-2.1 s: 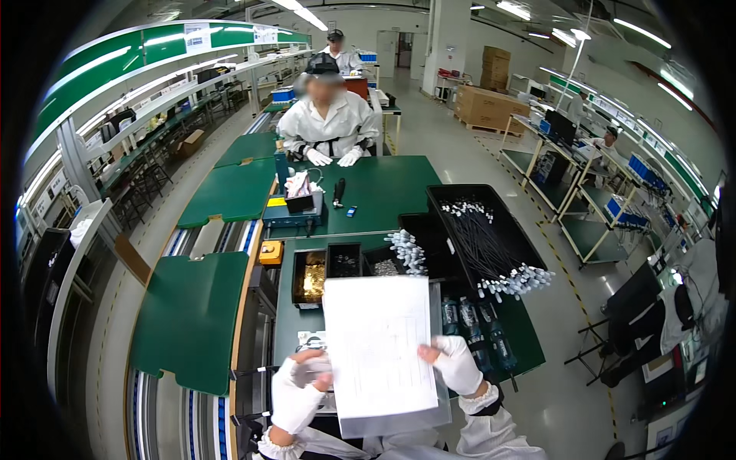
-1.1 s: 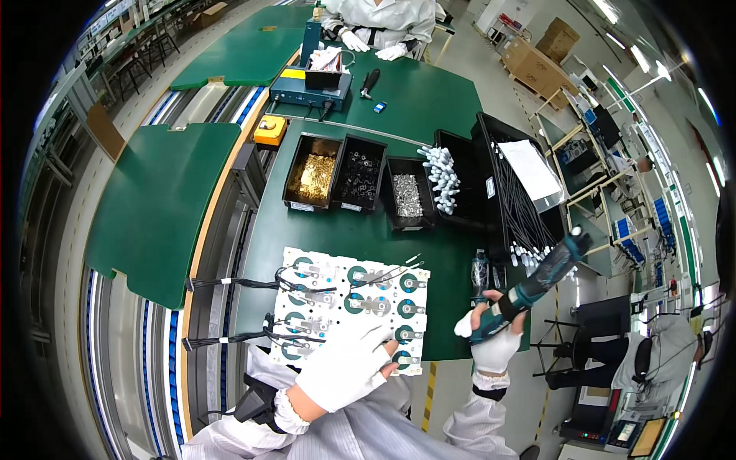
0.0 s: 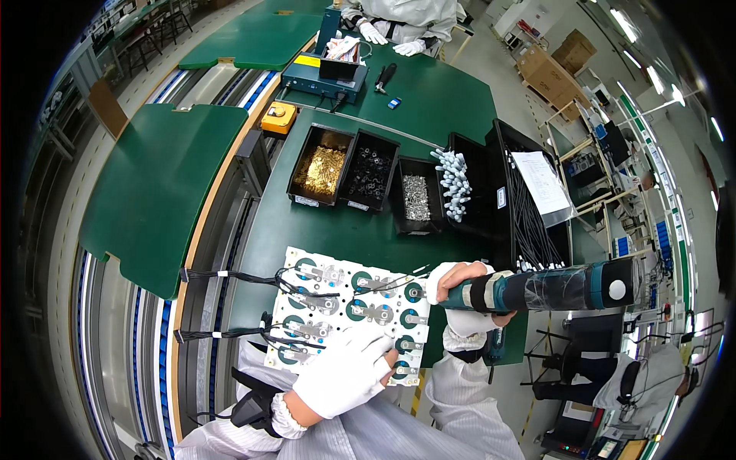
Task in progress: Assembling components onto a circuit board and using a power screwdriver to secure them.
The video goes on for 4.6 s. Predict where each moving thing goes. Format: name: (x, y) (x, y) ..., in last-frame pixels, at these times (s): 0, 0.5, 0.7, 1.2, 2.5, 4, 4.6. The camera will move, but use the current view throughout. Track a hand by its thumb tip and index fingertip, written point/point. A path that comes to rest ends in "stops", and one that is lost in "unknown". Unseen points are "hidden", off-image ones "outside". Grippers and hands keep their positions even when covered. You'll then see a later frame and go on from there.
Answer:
teal and black power screwdriver: (541, 289) (555, 298) (547, 324) (532, 331) (546, 376) (465, 302) (465, 302)
black cable with a pale connector: hidden hidden hidden hidden hidden (462, 224) (484, 199)
left hand: (389, 373)/(394, 353) (389, 370)/(391, 356) (385, 369)/(387, 357) (384, 368)/(389, 358) (390, 288)/(374, 282) (358, 341)/(350, 332) (384, 361)/(376, 353)
right hand: (518, 313)/(448, 282) (538, 323)/(467, 285) (525, 346)/(456, 314) (482, 348)/(438, 319) (464, 383)/(455, 379) (461, 239)/(465, 231) (484, 202)/(487, 196)

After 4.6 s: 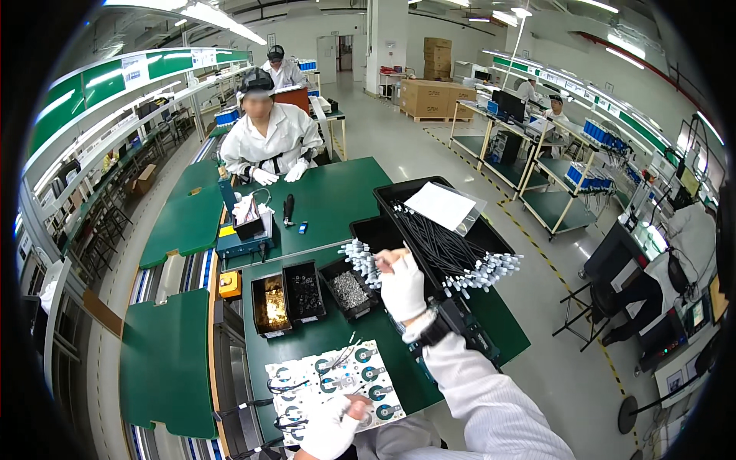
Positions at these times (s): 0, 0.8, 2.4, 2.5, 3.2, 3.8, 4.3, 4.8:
black cable with a pale connector: (379, 262) (345, 406) (374, 398) (375, 399) (354, 397) (351, 399) (333, 421) (329, 423)
left hand: (371, 411)/(370, 410) (306, 404)/(299, 406) (382, 404)/(380, 397) (382, 403)/(380, 397) (368, 402)/(371, 404) (368, 401)/(369, 397) (378, 419)/(376, 409) (378, 419)/(372, 415)
right hand: (381, 264)/(380, 258) (378, 414)/(391, 410) (410, 392)/(408, 389) (410, 391)/(408, 387) (386, 398)/(384, 389) (388, 397)/(382, 390) (400, 400)/(397, 395) (401, 408)/(398, 399)

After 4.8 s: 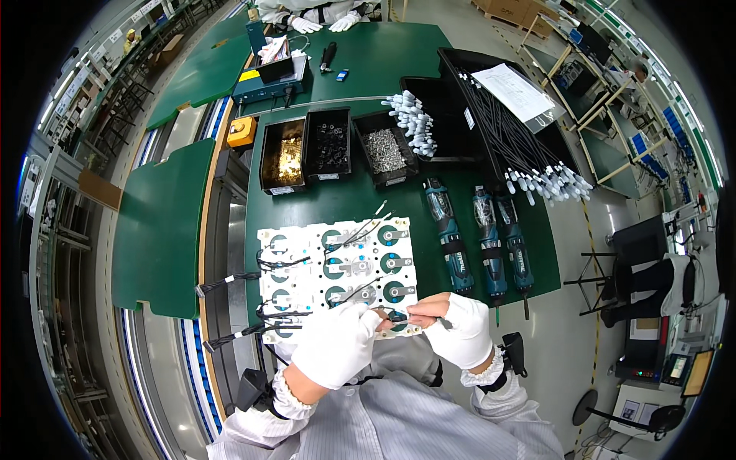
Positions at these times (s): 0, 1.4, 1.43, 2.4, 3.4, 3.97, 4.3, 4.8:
black cable with a pale connector: (320, 324) (328, 325) (326, 325) (321, 325) (272, 326) stops
black cable with a pale connector: hidden hidden hidden hidden (327, 352) (309, 343) (306, 335) (312, 313)
left hand: (382, 327)/(376, 320) (252, 311)/(246, 317) (252, 309)/(246, 314) (300, 303)/(291, 303) (353, 251)/(344, 278) (371, 291)/(357, 279) (370, 285)/(366, 275) (383, 290)/(382, 282)
right hand: (414, 319)/(414, 308) (417, 328)/(413, 317) (418, 327)/(414, 316) (418, 316)/(425, 311) (328, 451)/(327, 444) (415, 298)/(425, 277) (411, 295)/(410, 287) (413, 296)/(405, 286)

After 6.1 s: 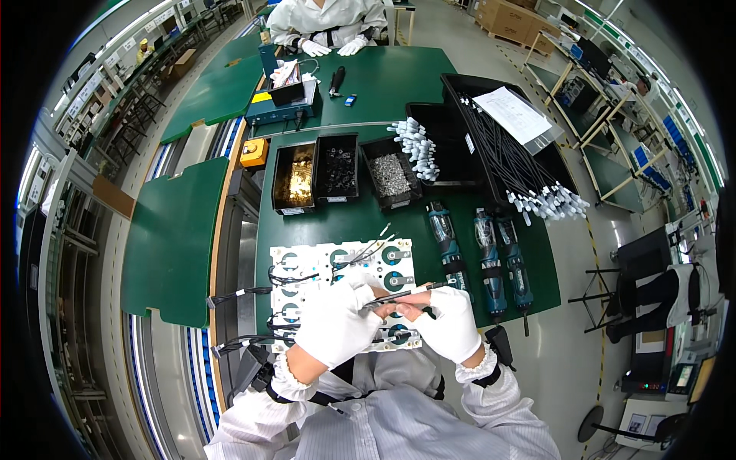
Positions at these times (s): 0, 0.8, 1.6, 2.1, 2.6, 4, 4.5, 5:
black cable with a pale connector: (316, 333) (289, 355) (290, 359) (288, 359) (301, 346) (296, 322) stops
left hand: (385, 306)/(383, 297) (336, 304)/(339, 306) (339, 300)/(338, 307) (342, 301)/(340, 310) (353, 312)/(360, 310) (397, 312)/(391, 305) (387, 311)/(390, 303) (385, 310)/(396, 304)
right hand: (407, 307)/(403, 295) (413, 312)/(410, 297) (413, 320)/(406, 313) (420, 312)/(406, 305) (428, 311)/(415, 308) (428, 310)/(419, 307) (428, 311)/(419, 302) (428, 316)/(414, 308)

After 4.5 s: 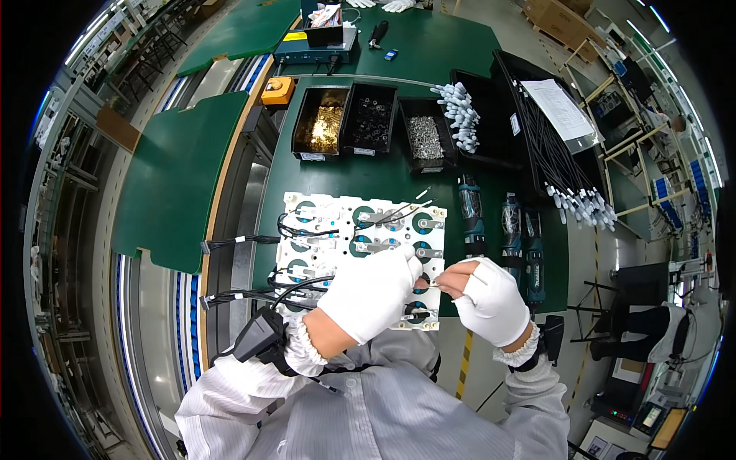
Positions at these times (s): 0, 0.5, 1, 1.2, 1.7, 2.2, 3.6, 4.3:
teal and black power screwdriver: (473, 228) (473, 228) (473, 228) (473, 228) (473, 228) (473, 228) (590, 313) (575, 303)
black cable with a pale connector: (301, 284) (309, 282) (312, 287) (313, 287) (318, 279) (312, 277) (285, 275) (295, 283)
left hand: (405, 284)/(411, 275) (403, 283)/(416, 278) (421, 290)/(421, 280) (428, 285)/(423, 278) (222, 245)/(214, 252) (408, 295)/(414, 286) (422, 293)/(427, 286) (421, 293)/(431, 285)
right hand: (450, 292)/(442, 281) (449, 298)/(438, 287) (455, 288)/(442, 282) (455, 289)/(442, 283) (439, 289)/(444, 288) (448, 286)/(442, 284) (548, 371)/(490, 290) (513, 361)/(467, 283)

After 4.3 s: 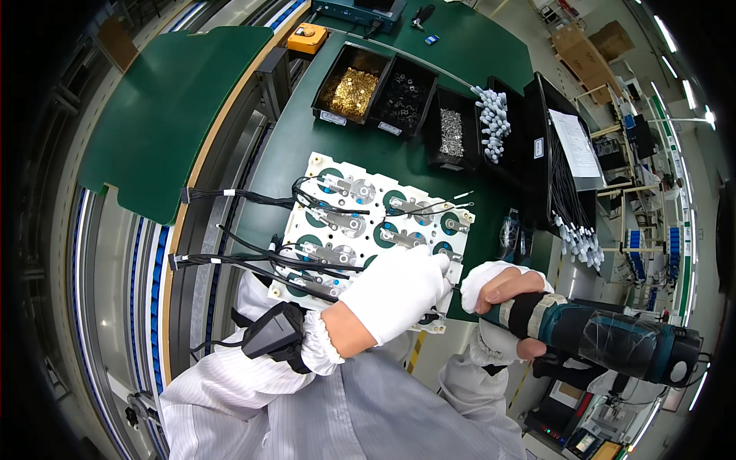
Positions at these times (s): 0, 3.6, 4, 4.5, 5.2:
teal and black power screwdriver: (589, 333) (470, 257) stops
black cable with a pale connector: (311, 266) (332, 254) stops
black cable with a pale connector: hidden hidden (326, 299) (306, 308) (319, 311)
right hand: (526, 375)/(495, 297) (415, 331)/(414, 332) (313, 396)/(316, 385) (418, 361)/(415, 353) (466, 230)/(463, 223)

